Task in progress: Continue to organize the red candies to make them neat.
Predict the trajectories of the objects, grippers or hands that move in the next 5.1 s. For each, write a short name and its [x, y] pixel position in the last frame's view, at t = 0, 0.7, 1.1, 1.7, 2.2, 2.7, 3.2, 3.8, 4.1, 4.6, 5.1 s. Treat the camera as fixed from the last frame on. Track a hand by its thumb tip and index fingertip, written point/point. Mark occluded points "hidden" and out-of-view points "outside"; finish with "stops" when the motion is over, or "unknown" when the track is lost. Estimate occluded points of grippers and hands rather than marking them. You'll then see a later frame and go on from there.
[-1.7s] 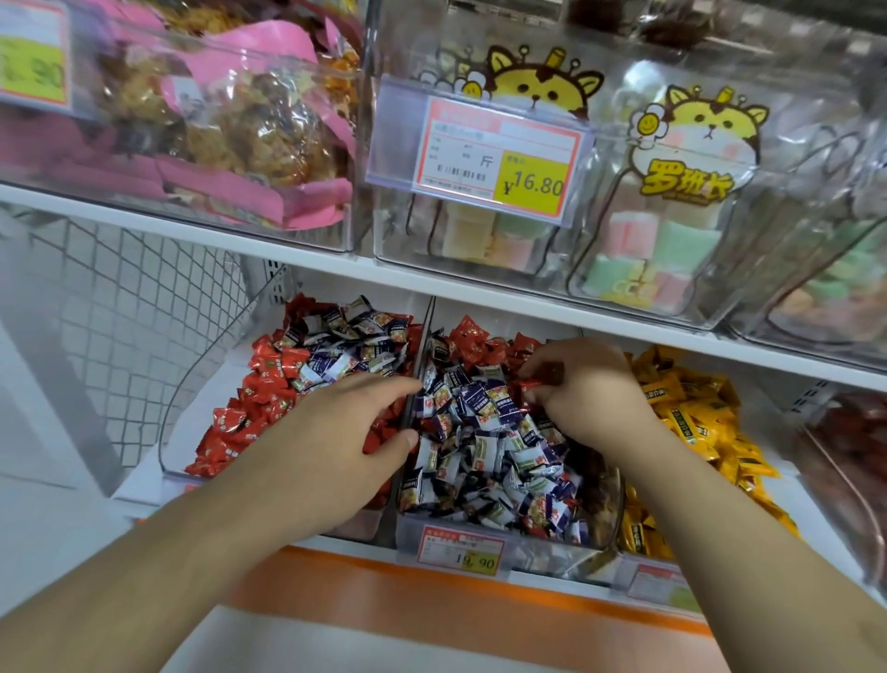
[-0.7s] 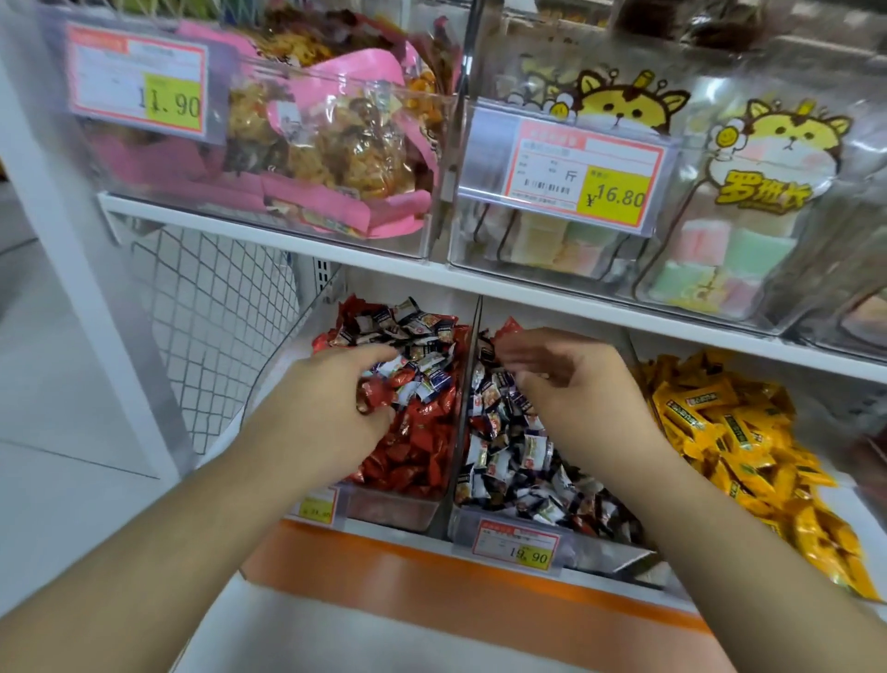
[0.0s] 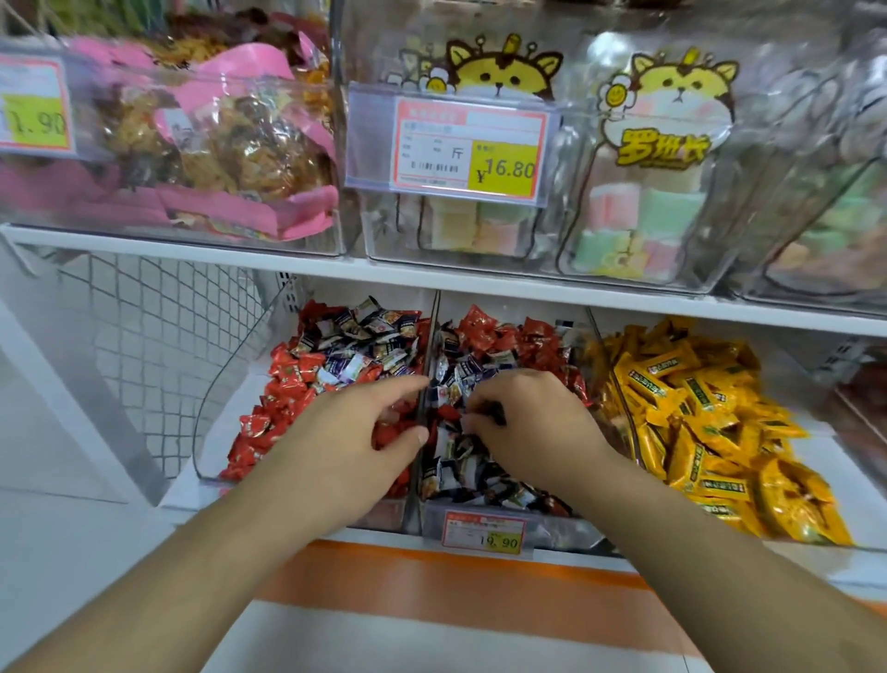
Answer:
red wrapped candy: [449, 413] [433, 401] [343, 393] hidden hidden hidden hidden hidden hidden hidden hidden
red wrapped candy: hidden hidden [432, 433] [434, 430] [444, 399] [371, 386] hidden hidden hidden hidden hidden
red wrapped candy: hidden hidden hidden hidden hidden hidden [592, 397] [554, 377] [397, 377] hidden hidden
left hand: [429, 420]/[434, 359] [422, 419]/[433, 352] [365, 398]/[373, 346] [430, 436]/[440, 375] [436, 422]/[432, 376] [394, 394]/[394, 348] [594, 407]/[597, 366] [550, 352]/[558, 360] [400, 343]/[400, 347] [575, 384]/[587, 355] [581, 385]/[580, 373]
right hand: [464, 412]/[471, 419] [451, 402]/[454, 408] [455, 413]/[440, 396] [427, 439]/[424, 416] [447, 384]/[464, 400] [591, 378]/[577, 353] [627, 428]/[627, 377] [631, 424]/[634, 379] [632, 429]/[630, 388] [630, 420]/[627, 379] [633, 409]/[632, 388]

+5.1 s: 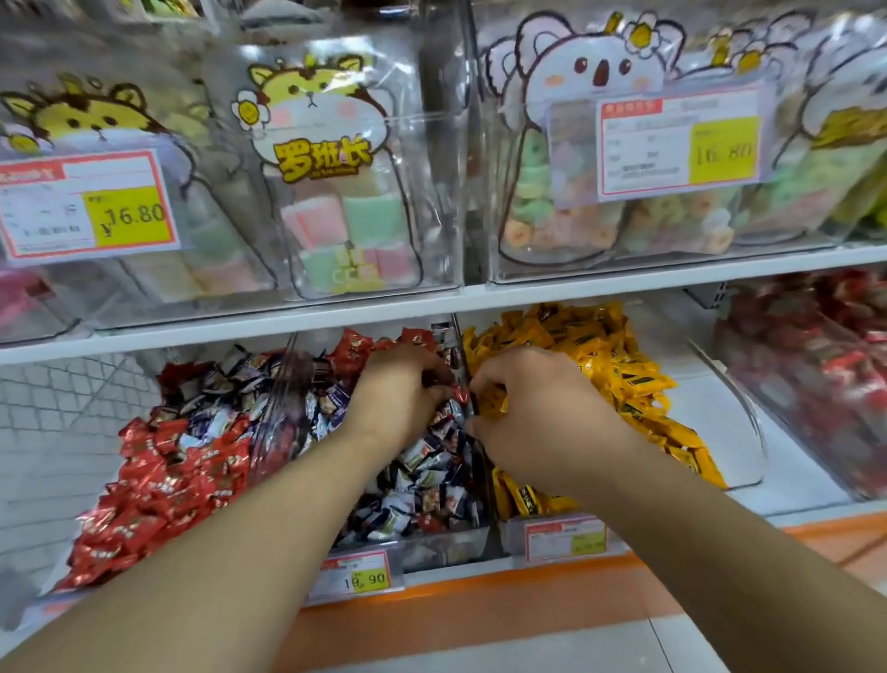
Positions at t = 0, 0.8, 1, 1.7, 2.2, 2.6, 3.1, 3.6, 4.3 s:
red wrapped candy: [456, 394] [234, 441] [164, 448] hidden hidden hidden hidden hidden hidden
red wrapped candy: hidden [382, 499] [382, 499] [376, 491] [202, 454] hidden hidden hidden hidden
red wrapped candy: hidden hidden hidden hidden hidden hidden [423, 509] [199, 449] hidden
left hand: [452, 387]/[451, 375] [225, 445]/[216, 427] [173, 466]/[161, 425] [388, 498]/[400, 472] [232, 454]/[238, 415] [410, 512]/[437, 494] [420, 486]/[421, 492] [226, 449]/[223, 403] [262, 457]/[254, 384]
right hand: [470, 408]/[472, 386] [467, 421]/[477, 400] [468, 419]/[475, 406] [472, 411]/[475, 381] [477, 417]/[476, 395] [482, 419]/[482, 400] [467, 411]/[473, 377] [468, 420]/[475, 388] [337, 520]/[337, 447]

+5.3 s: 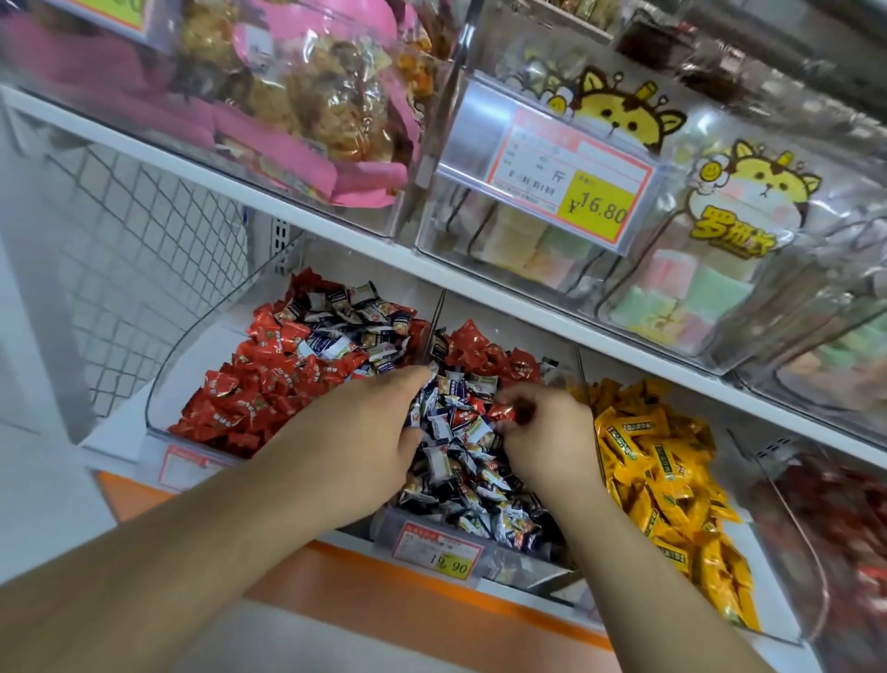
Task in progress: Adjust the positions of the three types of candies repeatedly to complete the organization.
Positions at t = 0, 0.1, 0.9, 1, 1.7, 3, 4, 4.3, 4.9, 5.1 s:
red wrapped candy: [502, 412] [505, 408] [389, 374] [356, 363] hidden hidden hidden hidden hidden hidden
red wrapped candy: hidden hidden hidden hidden [497, 359] [461, 388] [353, 384] hidden hidden hidden
left hand: [430, 414]/[442, 341] [430, 413]/[440, 338] [411, 400]/[400, 358] [369, 389]/[360, 352] [425, 408]/[439, 343] [452, 392]/[465, 359] [380, 383]/[399, 341] [427, 425]/[439, 342] stops
right hand: [509, 422]/[500, 396] [512, 419]/[501, 391] [409, 362]/[417, 328] [406, 360]/[409, 328] [475, 357]/[484, 324] [472, 398]/[476, 384] [461, 397]/[453, 363] [465, 417]/[466, 364] [472, 452]/[450, 443] [495, 395]/[480, 380]

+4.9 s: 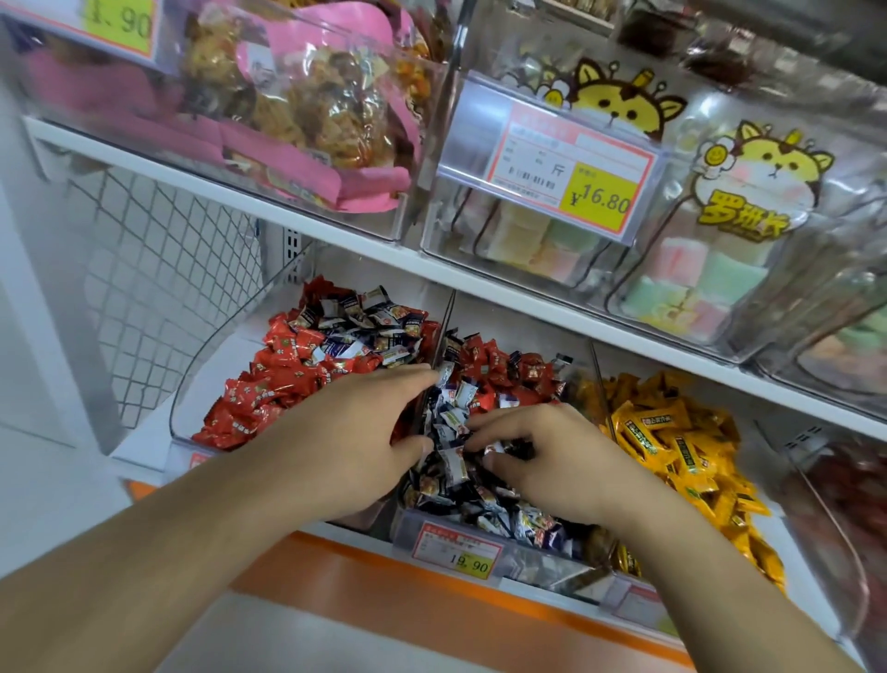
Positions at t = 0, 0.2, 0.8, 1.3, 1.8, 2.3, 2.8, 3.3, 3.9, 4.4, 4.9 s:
red wrapped candy: hidden hidden [491, 370] [505, 372] [444, 371] [358, 364] hidden hidden hidden hidden hidden
red wrapped candy: hidden hidden hidden hidden [420, 464] [420, 464] [455, 417] [364, 384] hidden hidden hidden
left hand: [437, 427]/[448, 345] [438, 427]/[444, 344] [439, 423]/[445, 341] [442, 424]/[448, 346] [378, 356]/[390, 354] [329, 352]/[359, 346] [407, 395]/[427, 372] [395, 385]/[408, 328] [439, 411]/[450, 357] [379, 368]/[389, 311] [432, 406]/[446, 349]
right hand: [488, 451]/[465, 443] [509, 393]/[493, 379] [491, 378]/[478, 354] [515, 377]/[514, 359] [441, 377]/[440, 358] [464, 363]/[438, 333] [461, 410]/[468, 422] [499, 403]/[496, 373] [471, 375]/[462, 359] [473, 374]/[481, 356] [483, 398]/[496, 367]

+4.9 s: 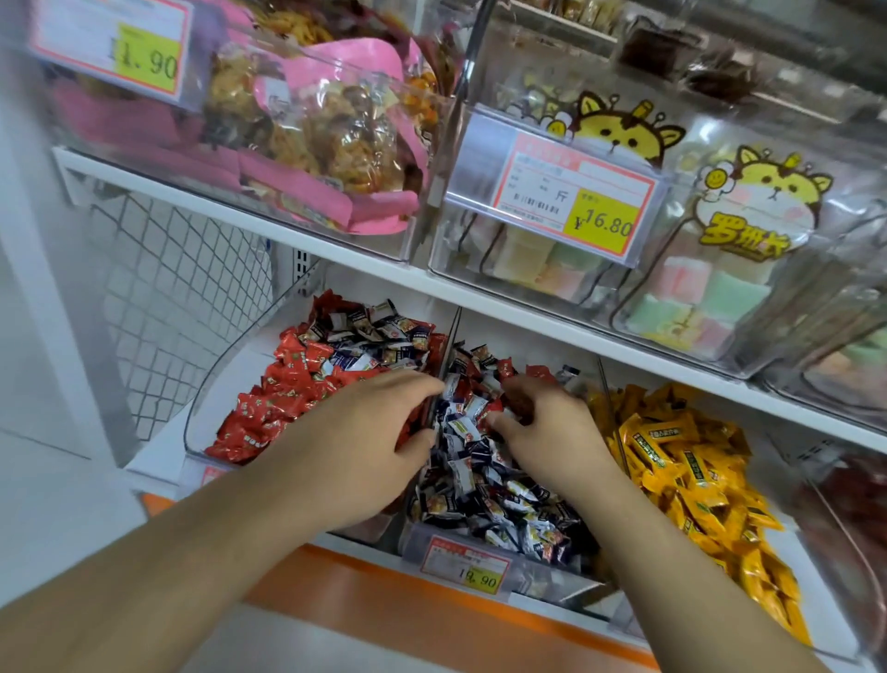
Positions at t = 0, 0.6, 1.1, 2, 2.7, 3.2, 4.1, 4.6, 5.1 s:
red wrapped candy: hidden [485, 413] [469, 391] hidden hidden hidden hidden hidden hidden
red wrapped candy: hidden hidden hidden hidden [495, 418] [485, 392] hidden hidden hidden
left hand: [439, 420]/[453, 363] [440, 418]/[456, 368] [479, 426]/[462, 329] [449, 436]/[463, 374] [447, 434]/[465, 378] [460, 433]/[469, 361] [452, 437]/[460, 371] stops
right hand: [490, 411]/[502, 380] [499, 420]/[499, 423] [484, 388]/[485, 388] [483, 463]/[452, 431] [496, 429]/[493, 396] [491, 402]/[501, 398] [481, 414]/[491, 407] [496, 418]/[493, 401] [469, 398]/[473, 350]

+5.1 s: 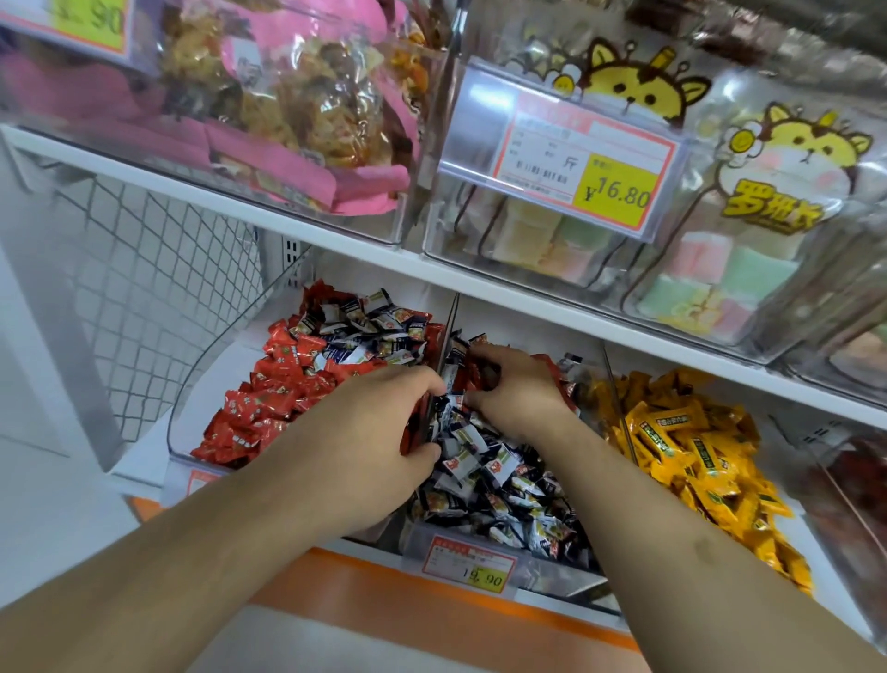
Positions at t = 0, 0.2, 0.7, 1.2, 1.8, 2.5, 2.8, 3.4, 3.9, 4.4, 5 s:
small bunch of red candies: [474, 375] [487, 378] [507, 390] [465, 395] [367, 387] hidden hidden hidden hidden hidden hidden
red wrapped candy: hidden hidden hidden [440, 436] hidden hidden [452, 416] [392, 406] hidden hidden hidden
red wrapped candy: hidden hidden hidden hidden hidden hidden hidden hidden hidden [476, 398] [495, 405]
left hand: [448, 429]/[458, 368] [448, 432]/[458, 371] [454, 435]/[456, 370] [434, 408]/[450, 394] [292, 357]/[334, 331] [404, 424]/[450, 377] [441, 424]/[455, 378] [418, 417]/[426, 344] [439, 432]/[453, 356] stops
right hand: [469, 390]/[472, 340] [471, 392]/[472, 360] [501, 400]/[506, 379] [455, 418]/[453, 394] [383, 413]/[383, 340] [432, 465]/[427, 461] [458, 413]/[458, 413] [482, 432]/[489, 382] [487, 405]/[483, 405] [472, 410]/[468, 376] [491, 411]/[473, 413]

